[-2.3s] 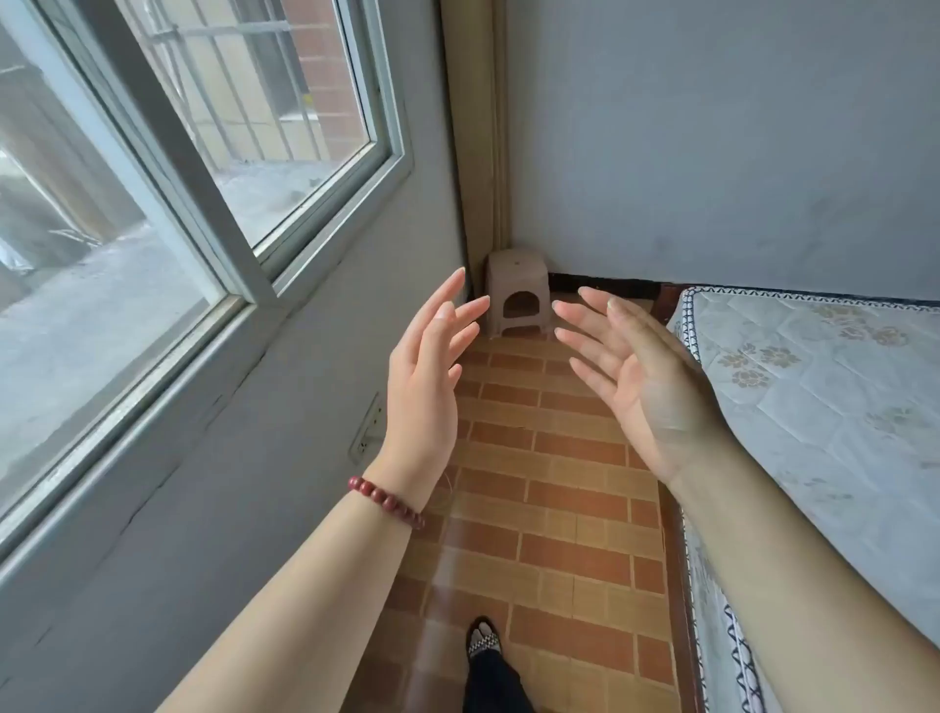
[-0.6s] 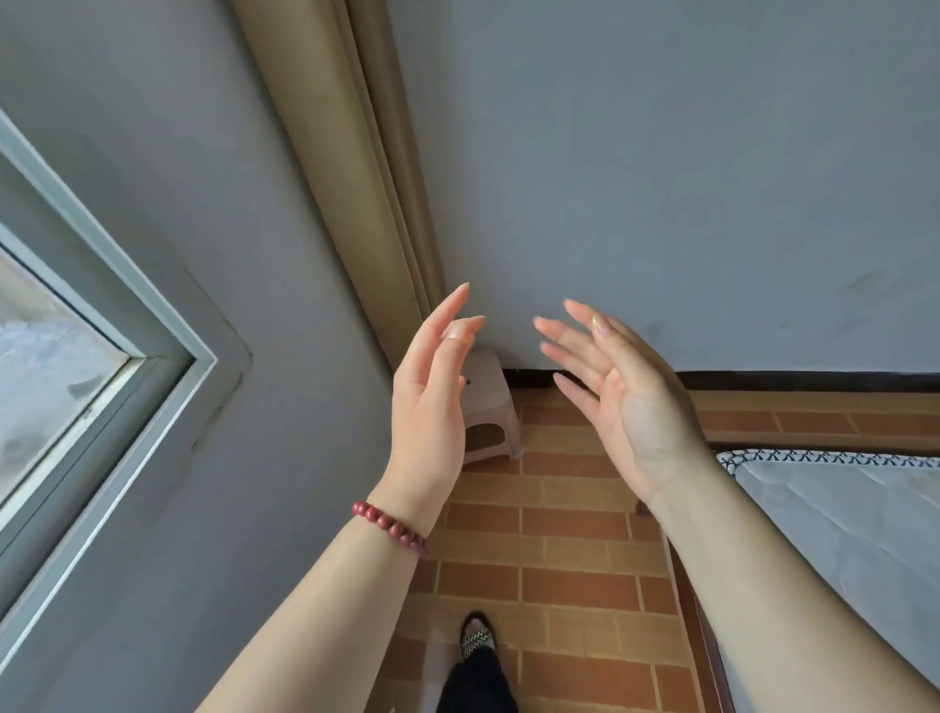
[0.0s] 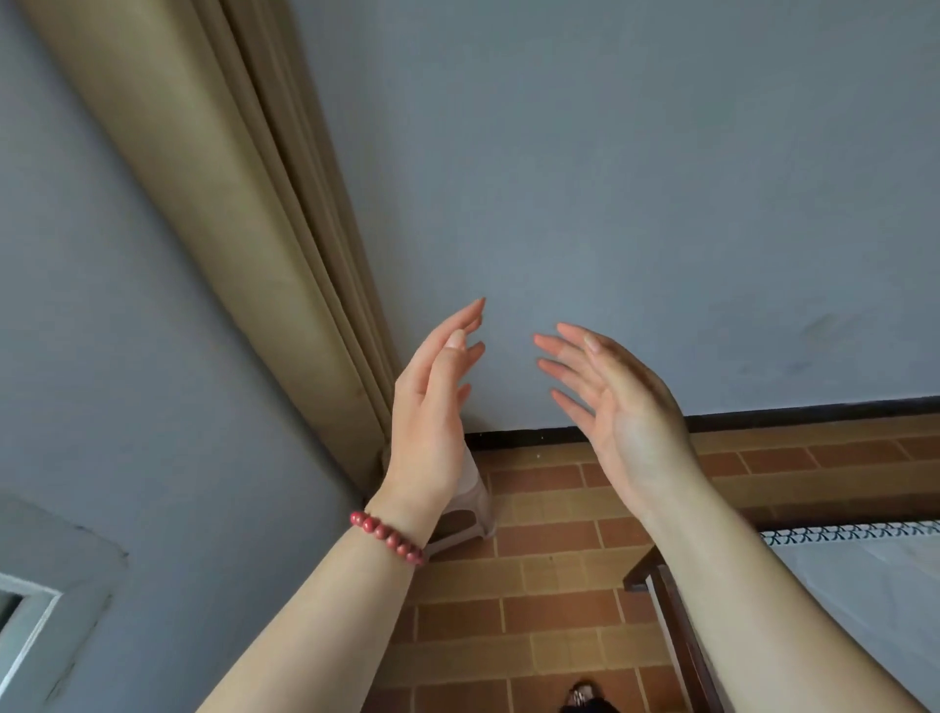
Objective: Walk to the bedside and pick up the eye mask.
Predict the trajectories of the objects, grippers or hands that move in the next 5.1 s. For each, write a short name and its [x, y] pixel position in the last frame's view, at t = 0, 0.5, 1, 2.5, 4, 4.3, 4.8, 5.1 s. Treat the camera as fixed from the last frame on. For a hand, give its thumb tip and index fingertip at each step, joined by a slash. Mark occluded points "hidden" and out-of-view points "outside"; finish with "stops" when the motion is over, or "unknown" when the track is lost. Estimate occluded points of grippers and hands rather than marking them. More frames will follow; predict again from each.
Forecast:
left hand: [460, 332]/[496, 296] [584, 181]/[604, 165] [648, 135]/[667, 127] outside outside outside outside outside
right hand: [579, 339]/[549, 326] [641, 197]/[628, 190] [684, 161]/[686, 149] outside outside outside outside outside

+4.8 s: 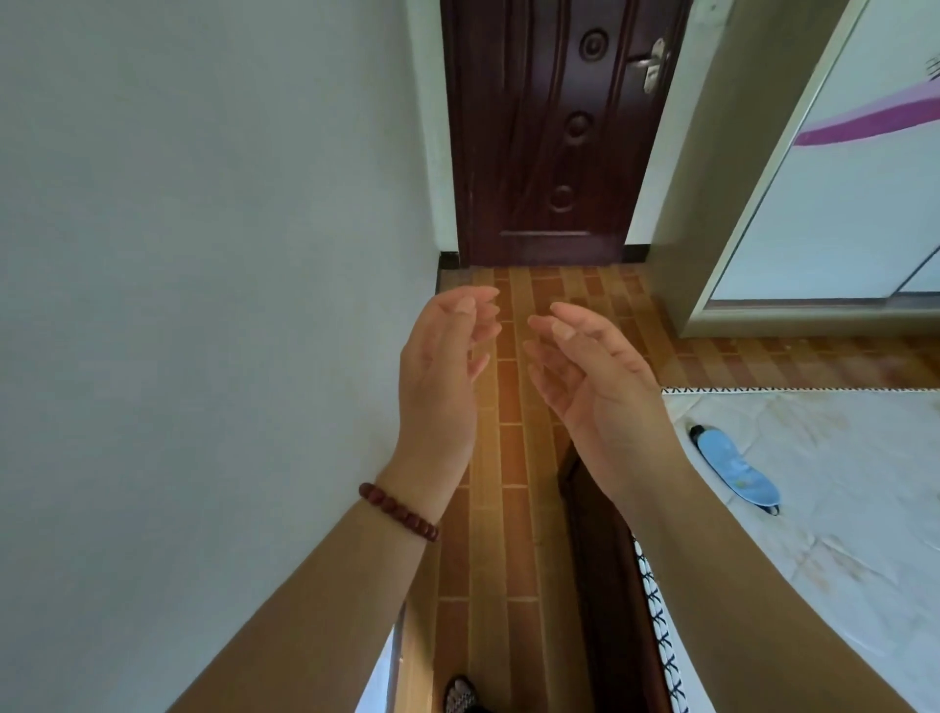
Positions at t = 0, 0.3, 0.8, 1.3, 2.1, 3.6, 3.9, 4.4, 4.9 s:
left hand: [467, 296]/[511, 294] [470, 242]/[500, 246] [531, 155]/[549, 157] [546, 114]/[554, 118] [613, 64]/[621, 66] [858, 56]/[859, 64] [908, 72]/[907, 83] outside outside
right hand: [552, 329]/[548, 310] [525, 268]/[520, 258] [571, 169]/[567, 158] [569, 130]/[568, 120] [630, 83]/[629, 77] [853, 78]/[857, 66] [896, 96]/[896, 79] outside outside

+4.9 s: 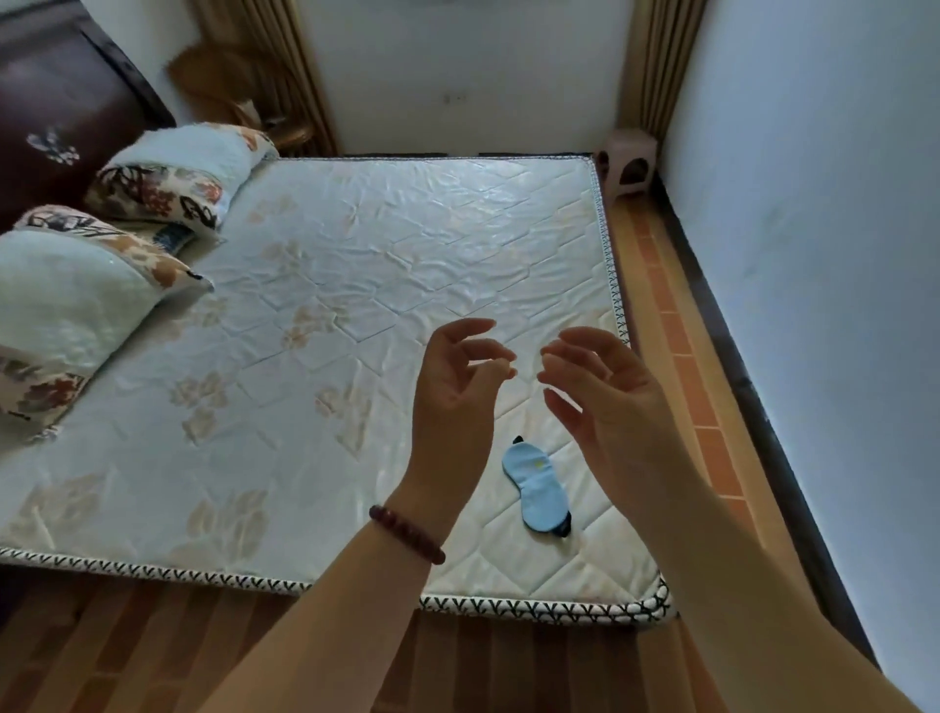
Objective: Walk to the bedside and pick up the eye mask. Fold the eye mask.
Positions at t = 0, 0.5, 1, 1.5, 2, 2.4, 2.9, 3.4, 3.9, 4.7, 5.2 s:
light blue eye mask with black strap: [538, 487] [538, 487] [538, 487] [538, 506] [529, 533] [533, 542] [529, 545] [536, 562] [533, 557] [545, 564] [537, 555]
left hand: [502, 360]/[501, 324] [563, 483]/[564, 468] [547, 511]/[545, 504] [549, 513]/[546, 504] [555, 543]/[552, 512] [546, 548]/[538, 517] [539, 552]/[524, 516] [534, 559]/[545, 524] [551, 567]/[535, 516] [543, 540]/[543, 535] [537, 529]/[535, 524]
right hand: [545, 362]/[562, 342] [582, 492]/[589, 480] [547, 504]/[553, 504] [545, 508]/[550, 507] [552, 520]/[556, 512] [546, 529]/[547, 515] [536, 536]/[541, 510] [537, 548]/[540, 517] [538, 535]/[538, 535] [545, 525]/[557, 527] [550, 524]/[563, 510]

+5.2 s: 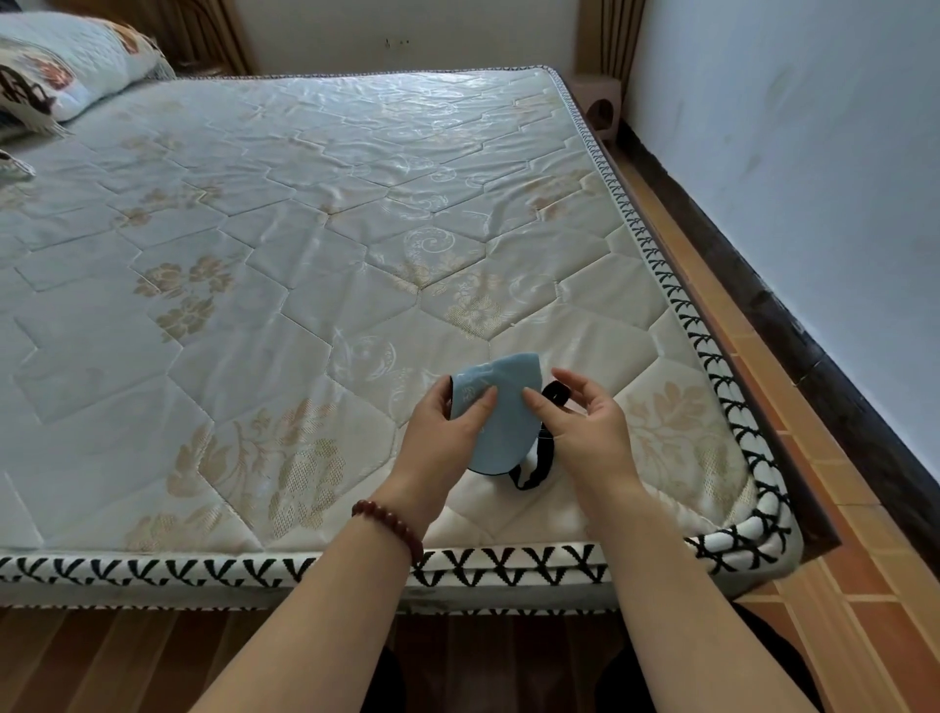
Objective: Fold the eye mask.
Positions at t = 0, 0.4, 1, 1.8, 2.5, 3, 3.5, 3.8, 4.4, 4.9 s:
light blue eye mask with black strap: [498, 413] [493, 416] [469, 391] [459, 400] [469, 402] [476, 388] [465, 382] [476, 391] [489, 398] [511, 415]
left hand: [498, 386]/[494, 382] [506, 402]/[483, 379] [446, 368]/[455, 375] [471, 411]/[443, 394] [473, 411]/[455, 399] [481, 394]/[456, 385] [448, 377]/[438, 378] [464, 382]/[452, 385] [489, 398]/[487, 397] [500, 422]/[508, 394]
right hand: [526, 386]/[550, 365] [505, 395]/[505, 386] [546, 416]/[534, 384] [517, 404]/[534, 369] [524, 399]/[547, 378] [554, 379]/[515, 388] [493, 400]/[492, 415] [498, 400]/[484, 402] [509, 414]/[509, 396] [540, 374]/[510, 379]

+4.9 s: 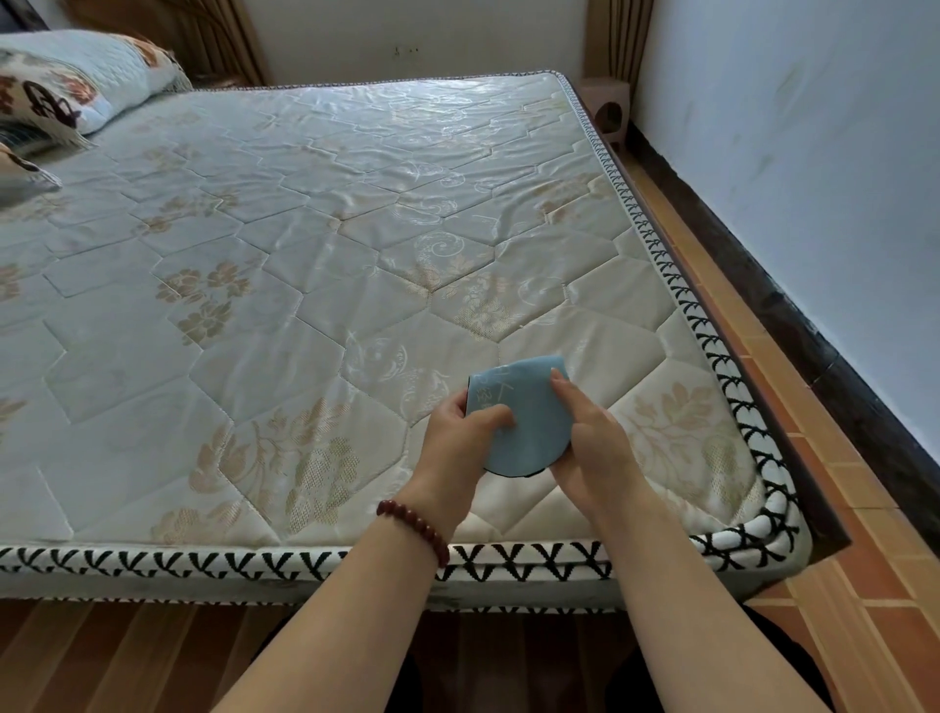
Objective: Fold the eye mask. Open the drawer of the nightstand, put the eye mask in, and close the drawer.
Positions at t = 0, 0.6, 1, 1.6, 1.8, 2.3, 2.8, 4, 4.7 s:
light blue eye mask with black strap: [520, 415] [534, 233] hidden hidden hidden hidden hidden hidden hidden
left hand: [509, 422]/[517, 394] [502, 141]/[509, 168] unknown
right hand: [548, 374]/[519, 379] [574, 177]/[527, 195] unknown

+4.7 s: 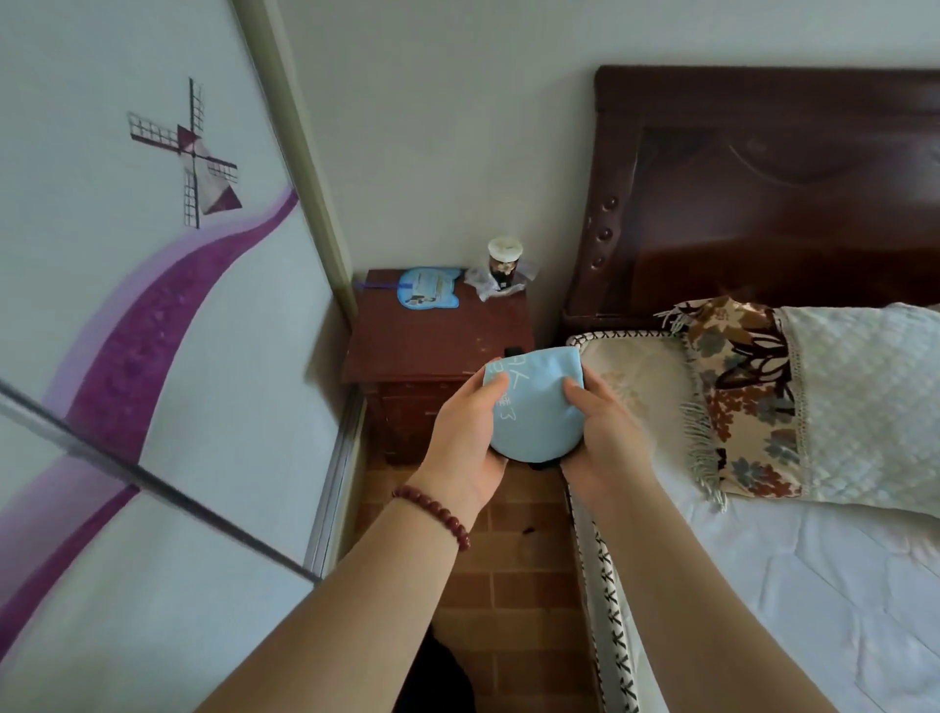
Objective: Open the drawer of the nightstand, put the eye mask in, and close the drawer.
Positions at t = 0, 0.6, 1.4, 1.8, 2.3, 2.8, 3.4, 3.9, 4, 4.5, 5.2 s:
light blue eye mask with black strap: [535, 404] [442, 308] [451, 412] [449, 421] [440, 423] [429, 422] [422, 422] [421, 423] [418, 422] stops
dark red wooden nightstand drawer: [433, 410] [433, 410] [433, 410] [433, 410] [433, 410] [433, 410] [433, 410] [442, 415] [442, 415] [445, 423] [439, 440]
left hand: [510, 378]/[527, 364] [419, 278]/[429, 274] [440, 397]/[437, 385] [445, 413]/[442, 399] [434, 420]/[432, 411] [424, 419]/[421, 414] [418, 418]/[413, 415] [416, 418]/[412, 415] [414, 417]/[409, 415] stops
right hand: [560, 383]/[552, 358] [460, 295]/[463, 285] [463, 404]/[462, 397] [461, 413]/[457, 406] [456, 419]/[447, 414] [442, 403]/[439, 409] [439, 401]/[439, 411] [435, 400]/[433, 410] [435, 400]/[432, 411] [436, 406]/[443, 419] [433, 425]/[434, 422]

